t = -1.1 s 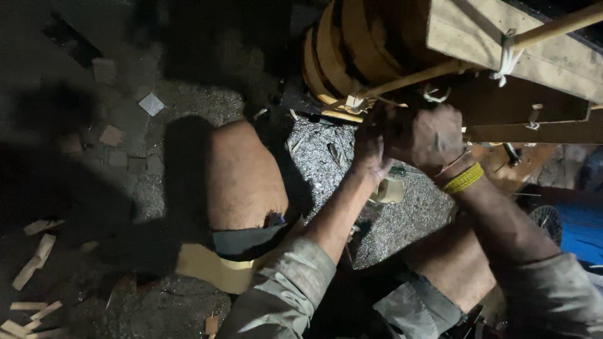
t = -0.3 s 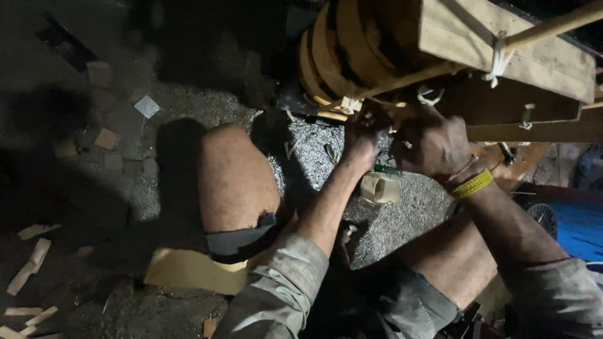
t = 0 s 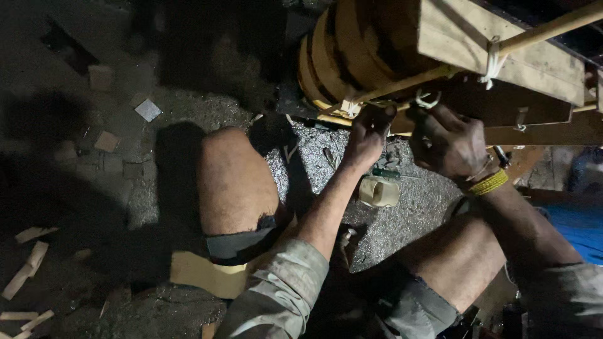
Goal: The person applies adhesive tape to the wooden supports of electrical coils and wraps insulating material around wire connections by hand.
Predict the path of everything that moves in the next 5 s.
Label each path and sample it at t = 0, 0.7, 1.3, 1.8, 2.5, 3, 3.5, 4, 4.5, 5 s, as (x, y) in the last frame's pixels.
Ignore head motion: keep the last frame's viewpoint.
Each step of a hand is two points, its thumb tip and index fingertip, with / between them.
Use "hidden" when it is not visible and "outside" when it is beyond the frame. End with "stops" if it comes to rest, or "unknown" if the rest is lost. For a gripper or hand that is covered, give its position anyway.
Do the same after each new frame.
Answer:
piece of brown tape: (401, 121) (394, 120) (401, 119) (400, 108) (402, 113) (403, 116) (395, 121) (396, 112) (394, 112) hidden
left hand: (388, 113)/(389, 123) (395, 133)/(395, 125) (390, 132)/(389, 116) (390, 113)/(390, 112) (379, 120)/(383, 112) (387, 119)/(382, 115) (383, 117)/(378, 116) (396, 134)/(393, 125) (387, 123)/(387, 116) (377, 134)/(381, 124)
right hand: (415, 128)/(410, 112) (415, 123)/(403, 102) (409, 129)/(402, 107) (412, 135)/(415, 117) (387, 147)/(411, 140) (415, 143)/(440, 124) (403, 119)/(421, 103) (410, 115)/(424, 96) (400, 165)/(399, 136) (380, 152)/(388, 155)

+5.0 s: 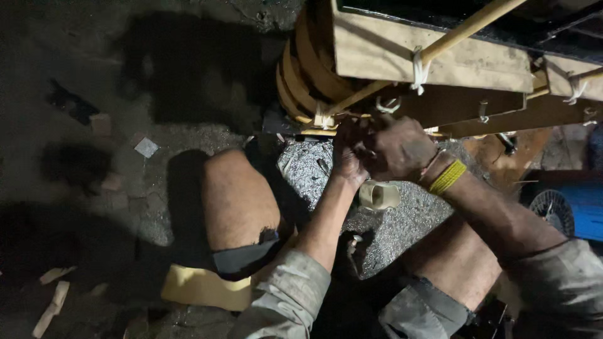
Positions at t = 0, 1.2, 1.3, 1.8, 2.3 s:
left hand: (359, 133)/(363, 122) (376, 123)/(371, 114) (377, 119)/(372, 108) (381, 120)/(376, 108) (362, 116)/(369, 114)
right hand: (366, 150)/(374, 151) (386, 121)/(387, 121) (395, 129)/(389, 142) (357, 205)/(365, 202) (370, 193)/(387, 180)

